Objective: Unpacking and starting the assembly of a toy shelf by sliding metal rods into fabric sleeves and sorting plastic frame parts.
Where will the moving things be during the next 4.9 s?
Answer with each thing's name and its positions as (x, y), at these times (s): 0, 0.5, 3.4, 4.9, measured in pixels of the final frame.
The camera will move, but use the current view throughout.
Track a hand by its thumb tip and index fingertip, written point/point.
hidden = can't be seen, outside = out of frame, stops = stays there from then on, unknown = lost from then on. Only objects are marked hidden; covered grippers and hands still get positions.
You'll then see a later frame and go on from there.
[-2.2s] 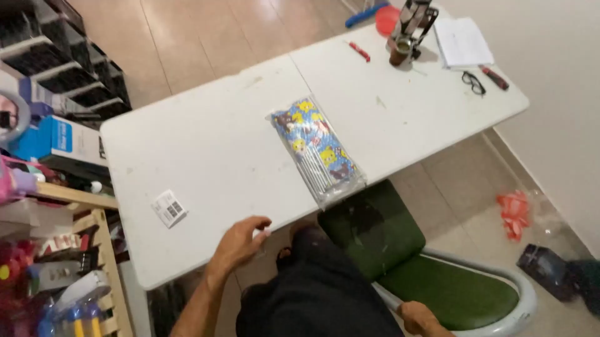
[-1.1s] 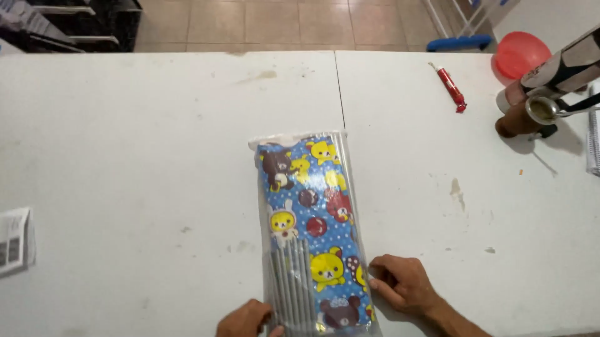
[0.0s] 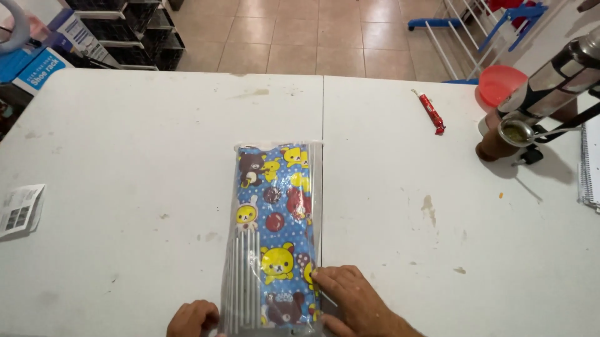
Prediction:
clear plastic zip bag: (276, 242) (274, 243) (232, 268) (215, 243)
blue cartoon-print fabric sleeves: (277, 232) (274, 231) (232, 266) (215, 240)
bunch of short metal rods: (246, 279) (244, 274) (214, 205) (218, 181)
left hand: (219, 320)/(216, 321) (241, 331)/(223, 320) outside (315, 285)/(307, 285)
right hand: (319, 315)/(310, 274) outside/(303, 278) unknown

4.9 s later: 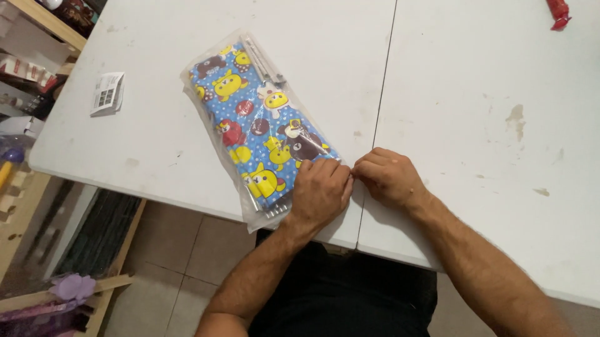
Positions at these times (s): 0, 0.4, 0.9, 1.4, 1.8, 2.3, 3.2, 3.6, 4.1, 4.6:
clear plastic zip bag: (258, 129) (264, 120) (267, 123) (263, 118) (264, 122) (274, 141) (277, 153) (283, 148) (302, 141) (293, 138)
blue cartoon-print fabric sleeves: (258, 126) (264, 120) (267, 123) (261, 119) (264, 119) (265, 138) (267, 146) (271, 154) (317, 147) (300, 148)
bunch of long metal rods: hidden hidden hidden hidden hidden hidden hidden hidden (254, 135) (243, 128)
bunch of short metal rods: (262, 61) (265, 60) (253, 59) (243, 63) (247, 65) hidden hidden hidden (255, 56) (252, 55)
left hand: (353, 177)/(344, 178) (306, 206)/(298, 206) (286, 225)/(279, 220) (298, 208)/(288, 202) (297, 204)/(293, 203) (348, 229)/(340, 234) (240, 157)/(234, 147) (237, 124)/(221, 112) stops
right hand: (355, 171)/(355, 176) (368, 164)/(366, 171) (383, 154)/(378, 155) (332, 203)/(322, 193) (333, 206)/(330, 192) (309, 189)/(319, 162) (295, 188)/(310, 145) (316, 203)/(326, 161) (377, 205)/(390, 176) (337, 206)/(322, 187)

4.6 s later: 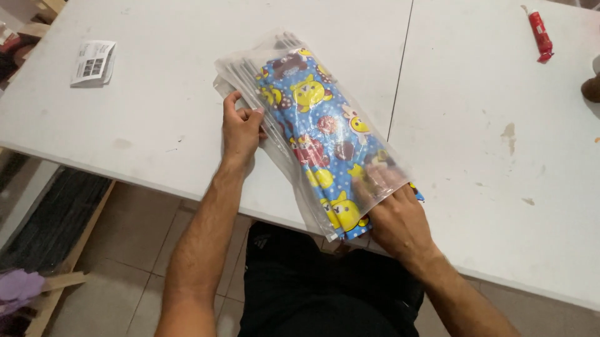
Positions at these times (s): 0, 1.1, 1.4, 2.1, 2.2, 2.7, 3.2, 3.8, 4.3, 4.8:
clear plastic zip bag: (314, 133) (309, 128) (310, 130) (278, 90) (268, 84) (267, 76) (265, 82) (273, 83) stops
blue cartoon-print fabric sleeves: (333, 142) (405, 204) (387, 198) (345, 144) (333, 132) (348, 146) (420, 187) (485, 175) (456, 176) (460, 172)
bunch of long metal rods: (267, 117) (268, 113) (270, 114) (250, 87) (240, 79) (232, 73) (245, 82) (270, 85) stops
bunch of short metal rods: (289, 42) (301, 61) (301, 64) (277, 44) (265, 37) (257, 32) (258, 32) (267, 31) stops
bunch of white plastic frame parts: hidden hidden hidden hidden hidden hidden hidden (468, 158) (454, 164) (454, 164)
pair of white plastic frame parts: hidden hidden hidden hidden hidden hidden hidden (386, 184) (390, 185) (399, 193)
left hand: (259, 112)/(241, 95) (252, 113)/(232, 94) (255, 113)/(230, 94) (321, 168)/(339, 126) (309, 154)/(321, 110) (302, 149)/(276, 84) (286, 129)/(274, 90) (315, 152)/(306, 107) (367, 206)/(379, 180) (371, 198)/(393, 188)
right hand: (364, 202)/(354, 182) (477, 257)/(481, 233) (439, 275)/(451, 238) (412, 201)/(412, 166) (399, 186)/(396, 155) (411, 200)/(405, 172) (497, 225)/(497, 205) (547, 226)/(549, 212) (541, 233)/(576, 222) (427, 240)/(435, 230)

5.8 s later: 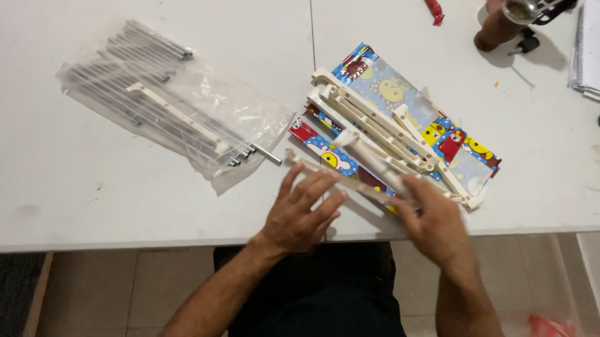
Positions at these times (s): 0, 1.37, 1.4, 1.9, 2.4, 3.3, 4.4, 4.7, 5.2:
clear plastic zip bag: (178, 103) (170, 109) (170, 108) (154, 106) (157, 108) (164, 108) (182, 98) (188, 102) (189, 95)
bunch of long metal rods: (164, 112) (138, 124) (137, 123) (146, 116) (171, 113) (214, 140) (512, 79) (488, 52) (481, 54)
bunch of short metal rods: (152, 49) (142, 57) (142, 56) (133, 56) (141, 57) (154, 54) stops
pair of white plastic frame parts: (361, 178) (414, 121) stops
left hand: (340, 210)/(345, 191) (239, 185)/(225, 153) (238, 184)/(225, 153) (235, 189)/(219, 152) (230, 192)/(219, 165) (241, 188)/(230, 158) (248, 183)/(233, 154) stops
right hand: (392, 200)/(401, 178) (419, 150)/(423, 135) (400, 157)/(398, 143) (217, 128)/(218, 115) (216, 114)/(227, 116) (291, 159)/(290, 144) (527, 139)/(527, 126) (487, 97)/(502, 83) (470, 83)/(501, 74)

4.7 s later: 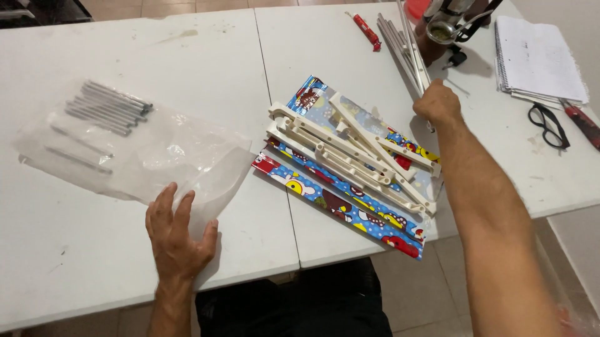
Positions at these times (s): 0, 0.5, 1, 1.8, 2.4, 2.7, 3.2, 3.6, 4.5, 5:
clear plastic zip bag: (141, 150) (147, 136) (127, 147) (105, 244) (197, 203) (191, 209) (225, 212) (88, 210) (47, 211) outside
bunch of long metal rods: (412, 70) (406, 75) (401, 75) (406, 84) stops
bunch of short metal rods: (110, 108) (110, 108) (110, 108) (158, 157) (171, 156) (176, 160) (155, 181) (240, 156) (378, 44) (360, 59)
left hand: (211, 221)/(191, 196) (211, 219)/(192, 194) (214, 218)/(193, 192) (291, 297)/(288, 263) (114, 260)/(70, 239) (89, 225)/(44, 207) (98, 198)/(76, 177) outside unknown
right hand: (424, 107)/(435, 93) (406, 97)/(432, 86) (389, 102)/(404, 76) (152, 203)/(148, 156) (158, 200)/(166, 166) (184, 184)/(174, 171) (157, 197)/(147, 194) (254, 174)/(245, 161) (367, 69)/(386, 47) (350, 64)/(365, 43)

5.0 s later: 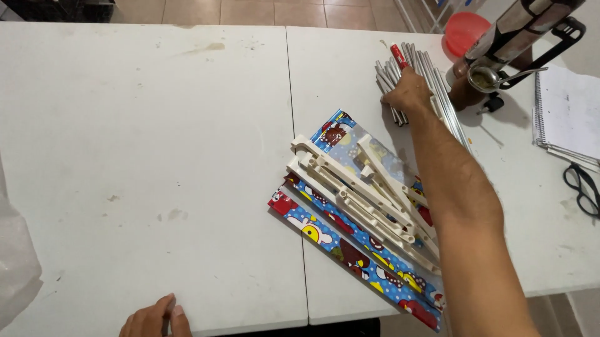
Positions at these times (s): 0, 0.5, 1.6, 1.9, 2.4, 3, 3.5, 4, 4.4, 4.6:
blue cartoon-print fabric sleeves: (358, 215) (358, 215) (315, 153) (320, 124) (315, 111) (291, 109) stops
bunch of white plastic frame parts: (366, 199) (366, 199) (321, 150) (324, 124) (320, 111) (295, 98) (288, 95) (235, 90) (114, 126) (114, 126)
left hand: (174, 308)/(170, 296) (203, 299)/(197, 288) (290, 181)/(275, 157) (288, 151)/(273, 122) (282, 170)/(272, 136) (280, 172)/(294, 163) (272, 174)/(287, 164) (274, 171)/(286, 159) (278, 174)/(285, 160) (283, 172)/(290, 159)
right hand: (383, 99)/(402, 78) (466, 171)/(481, 158) (362, 261)/(364, 232) (363, 255)/(367, 232) (366, 240)/(372, 210) (274, 104)/(321, 71) (287, 108)/(317, 83) (245, 71)/(264, 78) (153, 74)/(198, 61) (171, 54)/(206, 42)

